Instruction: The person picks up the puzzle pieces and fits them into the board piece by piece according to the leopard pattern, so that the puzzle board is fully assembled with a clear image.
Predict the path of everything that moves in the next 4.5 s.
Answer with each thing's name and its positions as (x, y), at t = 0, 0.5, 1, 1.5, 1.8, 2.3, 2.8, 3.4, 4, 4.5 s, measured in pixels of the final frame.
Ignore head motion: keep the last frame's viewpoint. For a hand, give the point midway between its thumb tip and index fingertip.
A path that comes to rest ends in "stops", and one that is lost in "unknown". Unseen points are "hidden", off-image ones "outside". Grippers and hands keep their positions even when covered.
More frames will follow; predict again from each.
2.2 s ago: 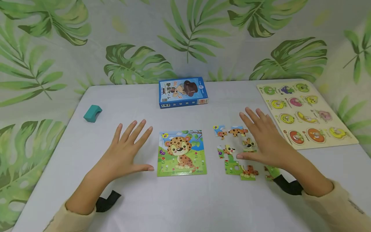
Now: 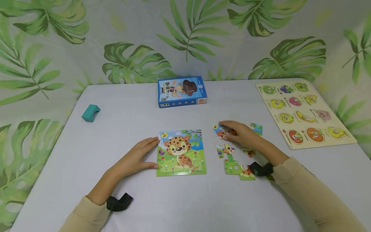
corner puzzle piece with yellow badge and leopard ear: (219, 130) (220, 132) (209, 125) (174, 141) (171, 141) (167, 139) stops
right hand: (223, 130) (223, 131) (214, 126) (179, 139) (175, 142) (171, 140) (170, 139) (219, 118) (242, 121) (243, 125)

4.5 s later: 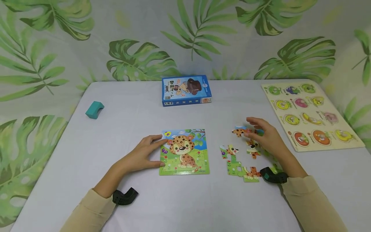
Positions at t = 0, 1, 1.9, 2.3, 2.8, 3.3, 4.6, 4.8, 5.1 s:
puzzle piece with spotted leopard forehead: (241, 131) (241, 131) (219, 126) (185, 137) (181, 138) stops
right hand: (248, 126) (245, 131) (225, 128) (193, 137) (187, 137) (186, 138) (262, 125) (263, 127) (263, 129)

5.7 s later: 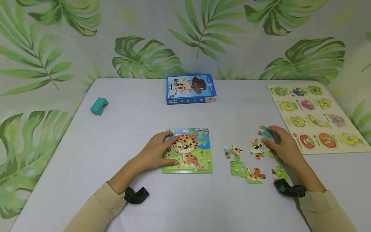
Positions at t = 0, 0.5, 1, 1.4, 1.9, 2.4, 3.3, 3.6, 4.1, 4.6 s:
corner puzzle piece with blue sky and leaves: (265, 132) (267, 132) (255, 126) (218, 130) (201, 139) stops
right hand: (266, 133) (267, 132) (254, 129) (219, 134) (201, 139) (200, 139) (199, 140) (200, 140) (230, 136) (238, 144)

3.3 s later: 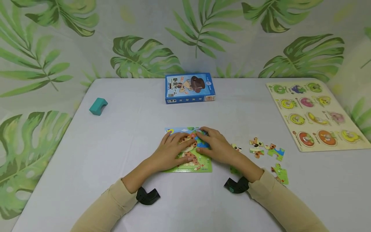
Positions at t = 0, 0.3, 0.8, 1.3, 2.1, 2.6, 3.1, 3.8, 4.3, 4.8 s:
puzzle piece with purple flowers and leopard cheek: (237, 148) (237, 148) (237, 148) (237, 148) (229, 149) (232, 147) (212, 141) (172, 150) stops
left hand: (196, 148) (196, 147) (175, 141) (167, 146) (168, 151) unknown
right hand: (198, 139) (199, 139) (229, 135) (237, 142) (236, 150) (237, 148) (217, 144) (180, 150) (178, 147) (178, 147)

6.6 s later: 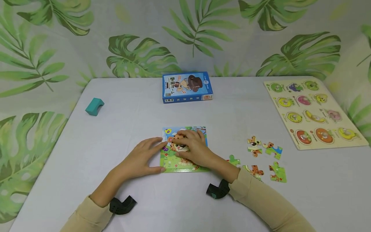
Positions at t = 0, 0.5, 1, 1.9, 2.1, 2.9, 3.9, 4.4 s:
puzzle piece with leopard nose and chest: (254, 146) (254, 146) (254, 146) (254, 146) (254, 146) (254, 146) (239, 144) (195, 151)
right hand: (176, 146) (177, 146) (200, 134) (257, 137) (258, 140) (257, 145) (243, 142) (199, 147)

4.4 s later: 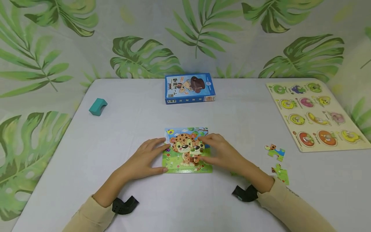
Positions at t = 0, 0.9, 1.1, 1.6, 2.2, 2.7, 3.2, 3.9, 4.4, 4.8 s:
puzzle piece with leopard nose and chest: (197, 151) (188, 151) stops
blue and green edge puzzle piece: (275, 152) (275, 152) (275, 152) (275, 152) (275, 152) (275, 152) (275, 152) (275, 152) (261, 148) (222, 151)
left hand: (172, 156) (183, 162) stops
right hand: (201, 148) (189, 146) (189, 146) (195, 144) (258, 141) (274, 146) (273, 147) (273, 151) (258, 149) (220, 151)

